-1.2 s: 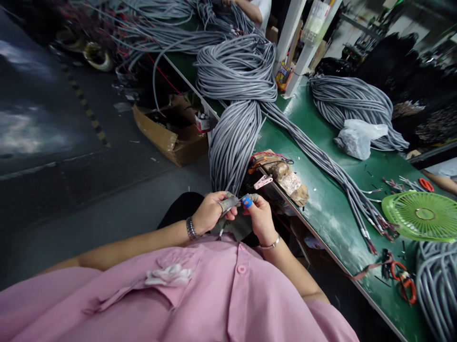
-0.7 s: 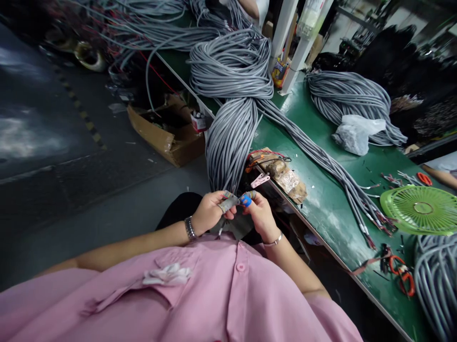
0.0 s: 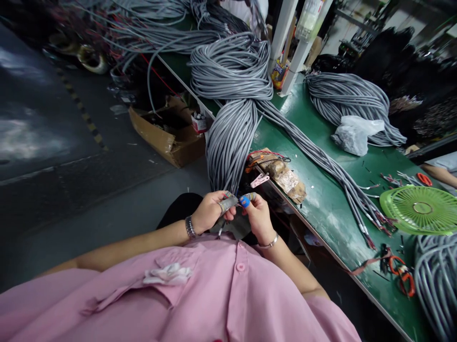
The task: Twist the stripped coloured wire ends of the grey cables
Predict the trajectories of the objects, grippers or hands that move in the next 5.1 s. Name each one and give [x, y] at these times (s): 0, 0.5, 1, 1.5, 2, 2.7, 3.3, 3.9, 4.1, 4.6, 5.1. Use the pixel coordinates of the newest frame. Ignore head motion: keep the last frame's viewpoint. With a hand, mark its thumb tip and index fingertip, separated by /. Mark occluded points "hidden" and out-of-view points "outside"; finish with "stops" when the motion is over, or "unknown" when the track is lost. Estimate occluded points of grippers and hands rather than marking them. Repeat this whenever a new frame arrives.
grey cable bunch with stripped coloured wires: [224, 219] [227, 217] [234, 208] [232, 209] [233, 212] [233, 209] [228, 219] [228, 221] [228, 222] [228, 218] [231, 211]
left hand: [236, 201]/[234, 206] [238, 200]/[236, 206] [248, 196]/[247, 201] [248, 196]/[248, 201] [248, 199]/[246, 205] [250, 195]/[246, 199] [240, 206]/[238, 211] [243, 208]/[239, 214] [242, 213]/[238, 218] [243, 207]/[239, 211] [245, 196]/[243, 201]
right hand: [242, 198]/[243, 202] [266, 188]/[257, 194] [268, 177]/[256, 181] [267, 176]/[258, 181] [271, 177]/[257, 181] [269, 176]/[258, 181] [251, 196]/[248, 196] [247, 202]/[248, 201] [246, 202]/[247, 203] [269, 185]/[258, 191] [270, 178]/[255, 181]

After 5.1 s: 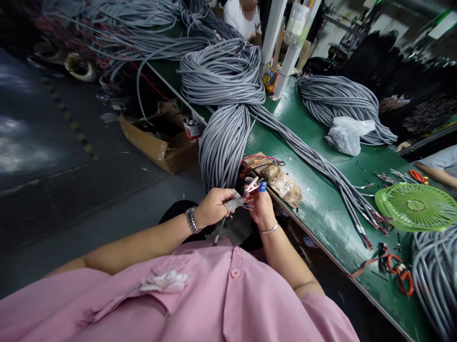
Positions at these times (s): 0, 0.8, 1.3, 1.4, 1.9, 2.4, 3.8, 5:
grey cable bunch with stripped coloured wires: [225, 219] [225, 219] [222, 225] [222, 226] [222, 225] [225, 217] [223, 229] [222, 221]
left hand: [239, 203]/[237, 208] [239, 203]/[236, 211] [231, 211]/[231, 217] [231, 212]/[231, 218] [233, 209]/[231, 214] [239, 196]/[236, 202] [239, 217]/[237, 220] [234, 203]/[232, 209]
right hand: [264, 183]/[250, 187] [267, 181]/[251, 184] [243, 204]/[241, 202] [240, 205]/[241, 204] [241, 203]/[240, 204] [265, 180]/[253, 183] [242, 208]/[242, 208] [257, 192]/[248, 197]

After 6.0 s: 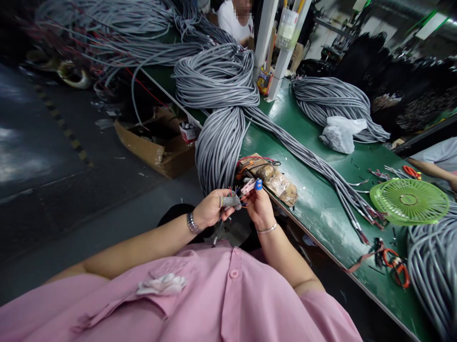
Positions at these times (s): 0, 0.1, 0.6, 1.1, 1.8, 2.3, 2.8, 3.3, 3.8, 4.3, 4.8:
left hand: [238, 200]/[237, 205] [238, 200]/[237, 205] [237, 203]/[236, 209] [236, 199]/[236, 203] [235, 200]/[234, 206] [237, 199]/[233, 205] [231, 199]/[230, 202] [235, 212]/[232, 216] [231, 205]/[230, 211] [235, 201]/[234, 205] [241, 203]/[239, 207]
right hand: [259, 181]/[251, 186] [259, 181]/[251, 186] [261, 181]/[250, 186] [260, 182]/[247, 185] [260, 181]/[248, 186] [260, 181]/[250, 186] [259, 185]/[245, 191] [236, 202]/[238, 203] [238, 202]/[237, 202] [263, 185]/[249, 191] [258, 181]/[250, 187]

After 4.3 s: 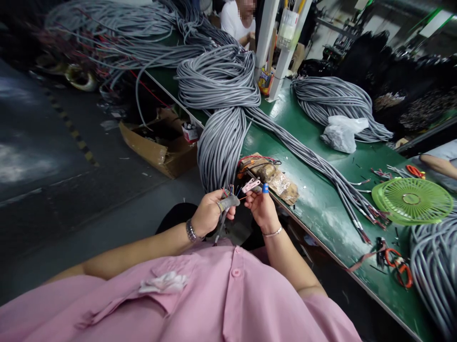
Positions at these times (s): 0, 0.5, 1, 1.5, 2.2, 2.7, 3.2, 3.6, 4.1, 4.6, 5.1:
grey cable bunch with stripped coloured wires: [224, 218] [227, 218] [224, 219] [225, 216] [224, 217] [225, 218] [217, 223] [218, 241] [218, 218] [232, 214] hidden
left hand: [236, 199]/[235, 203] [242, 201]/[240, 205] [237, 202]/[236, 207] [240, 199]/[236, 204] [235, 198]/[233, 197] [235, 201]/[233, 199] [219, 202]/[220, 206] [226, 238]/[235, 228] [223, 217]/[218, 219] [278, 145]/[278, 140] [282, 139]/[289, 134]
right hand: [263, 184]/[250, 189] [259, 180]/[251, 186] [261, 181]/[249, 185] [258, 180]/[251, 186] [259, 184]/[251, 188] [259, 180]/[250, 185] [263, 194]/[250, 197] [263, 214]/[254, 215] [299, 219]/[291, 212] [316, 187]/[313, 187] [317, 185]/[314, 185]

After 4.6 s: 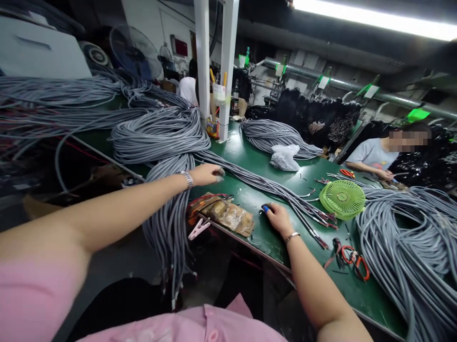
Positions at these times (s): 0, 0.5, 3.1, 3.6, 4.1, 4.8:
grey cable bunch with red and black wire ends: [297, 200] [297, 201] [160, 286] [187, 254] [188, 257] [166, 248]
left hand: [222, 180]/[223, 176] [231, 173]/[237, 167] unknown
right hand: [264, 209]/[262, 210] [265, 206]/[263, 208] outside [116, 295]/[119, 314] [108, 307]/[120, 279] [162, 273]/[162, 273]

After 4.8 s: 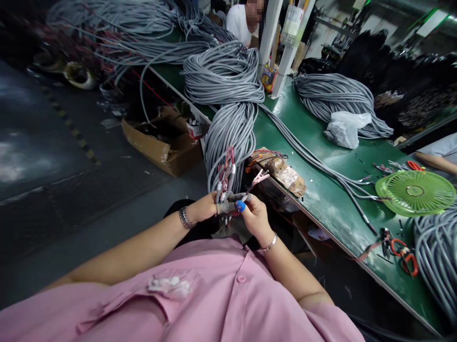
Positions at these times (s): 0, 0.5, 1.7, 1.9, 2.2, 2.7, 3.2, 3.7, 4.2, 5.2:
grey cable bunch with red and black wire ends: [226, 186] [189, 182] [224, 184] [223, 183] [230, 187] [221, 182] [224, 185] [222, 182] [222, 180] [230, 174]
left hand: [236, 209]/[235, 209] [205, 194]/[209, 192] [241, 203]/[237, 205] [241, 202]/[233, 205] [242, 207]/[236, 209] [240, 199]/[237, 205] [241, 202]/[238, 208] [241, 200]/[238, 206] [242, 198]/[239, 204] [249, 193]/[245, 198]
right hand: [238, 203]/[236, 204] [240, 210]/[240, 211] [231, 212]/[233, 214] [242, 202]/[242, 204] [241, 197]/[244, 198] [246, 199]/[246, 200] [245, 195]/[245, 198] [246, 193]/[246, 195] [246, 192]/[247, 195] [272, 173]/[258, 176]

